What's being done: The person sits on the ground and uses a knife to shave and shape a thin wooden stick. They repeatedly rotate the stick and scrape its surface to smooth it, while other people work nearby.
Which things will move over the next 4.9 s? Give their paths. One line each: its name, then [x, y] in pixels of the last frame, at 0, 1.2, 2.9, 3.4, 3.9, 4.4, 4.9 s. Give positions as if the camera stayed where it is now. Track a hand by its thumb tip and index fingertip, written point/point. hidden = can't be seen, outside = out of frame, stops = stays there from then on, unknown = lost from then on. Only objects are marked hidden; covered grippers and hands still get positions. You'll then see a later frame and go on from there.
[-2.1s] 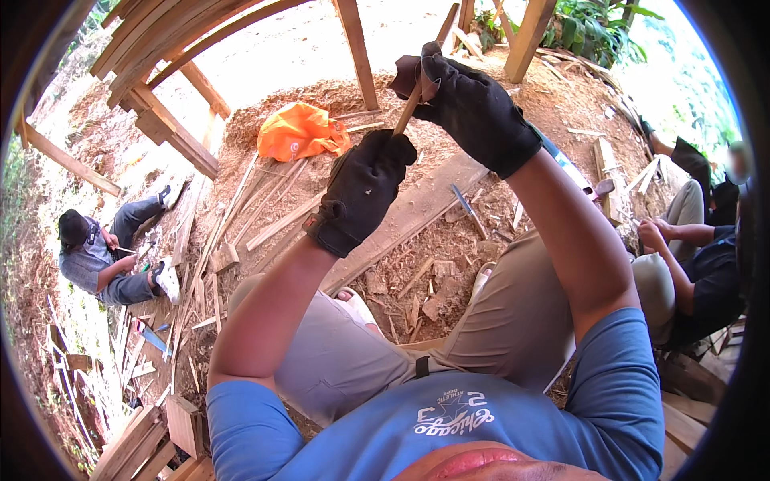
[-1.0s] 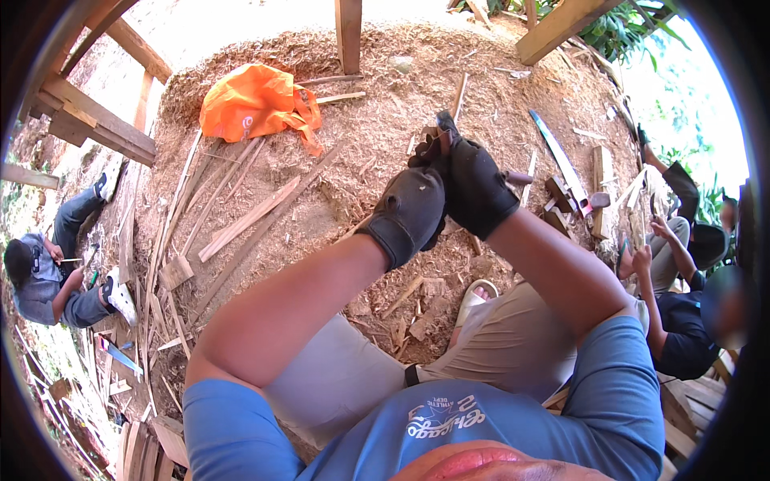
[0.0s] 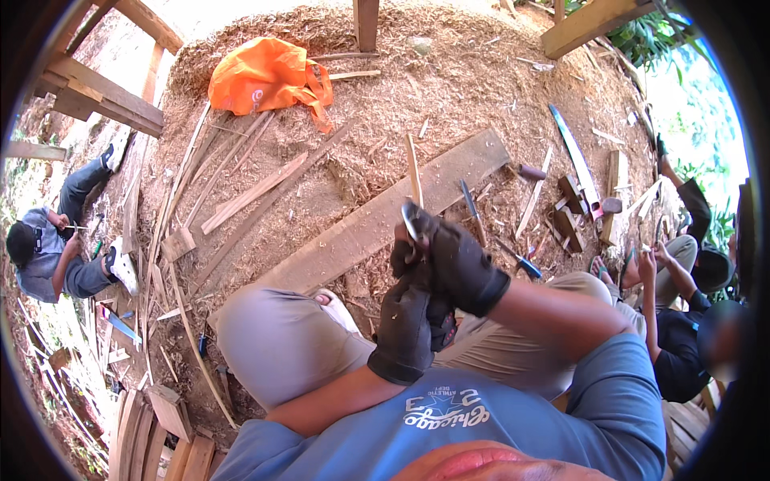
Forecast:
thin wooden stick: [419, 204] [479, 221] [466, 231] [463, 219] [453, 213] stops
brown sandpaper piece: [410, 226] [481, 159] [472, 177] [478, 183] [453, 176] [464, 188] [462, 187]
left hand: [423, 264]/[440, 278] [458, 290]/[465, 306] [449, 294]/[459, 322] [443, 295]/[451, 325] [437, 289]/[451, 316] [444, 288]/[455, 313] [444, 288]/[455, 314]
right hand: [412, 208]/[400, 240] [492, 141]/[483, 177] [481, 174]/[454, 167] [468, 189]/[451, 177] [475, 175]/[446, 164] [446, 219]/[464, 167] [452, 212]/[454, 180]

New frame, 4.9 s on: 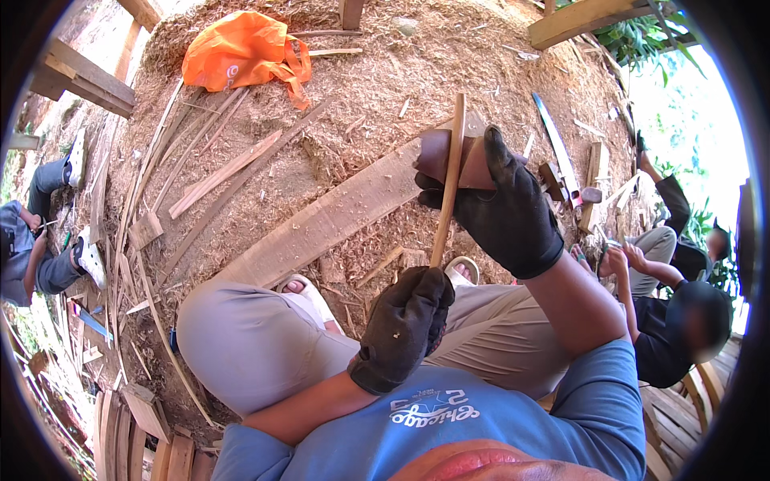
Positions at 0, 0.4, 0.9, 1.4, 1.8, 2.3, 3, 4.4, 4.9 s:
thin wooden stick: [451, 186] [461, 191] [460, 194] [436, 178] [448, 185] [448, 194] [454, 189] [456, 199] [433, 207]
brown sandpaper piece: [457, 160] [457, 155] [454, 160] [423, 162] [432, 164] [432, 180] [438, 165] [453, 137] [407, 232]
left hand: [436, 269]/[447, 297] [442, 275]/[450, 303] [440, 273]/[449, 302] [425, 261]/[439, 291] [431, 265]/[442, 293] [430, 269]/[439, 301] [428, 266]/[429, 318] [423, 274]/[427, 309] [418, 267]/[423, 301]
right hand: [448, 185]/[446, 154] [486, 131]/[440, 148] [476, 143]/[438, 149] [474, 163]/[429, 165] [457, 167]/[428, 165] [456, 172]/[427, 185] [473, 145]/[434, 168] [475, 145]/[436, 157] [436, 199]/[413, 203]

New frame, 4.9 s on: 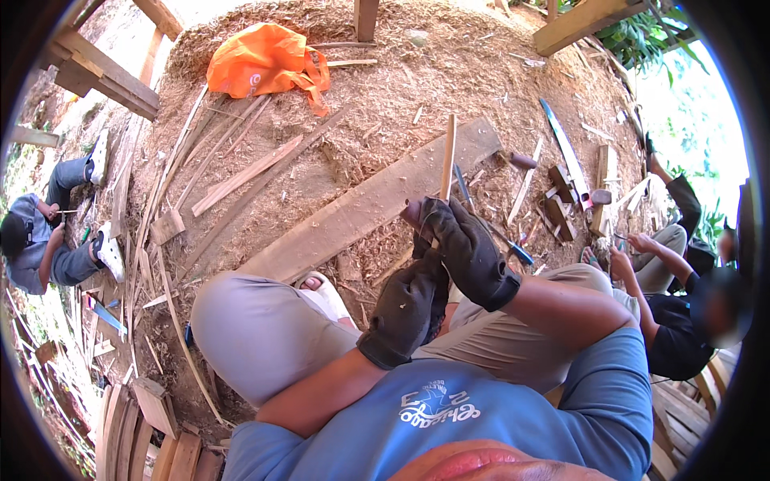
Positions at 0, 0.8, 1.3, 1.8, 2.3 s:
thin wooden stick: [444, 196] [474, 192] [443, 198] [466, 200] [463, 194]
brown sandpaper piece: [420, 216] [471, 122] [420, 225] [455, 163] [456, 144]
left hand: [430, 251]/[435, 285] [443, 260]/[444, 301] [435, 263]/[448, 287] [439, 265]/[446, 296] [441, 261]/[446, 295]
right hand: [444, 185]/[425, 192] [480, 132]/[450, 136] [452, 184]/[426, 188] [474, 158]/[442, 162] [472, 144]/[441, 152]

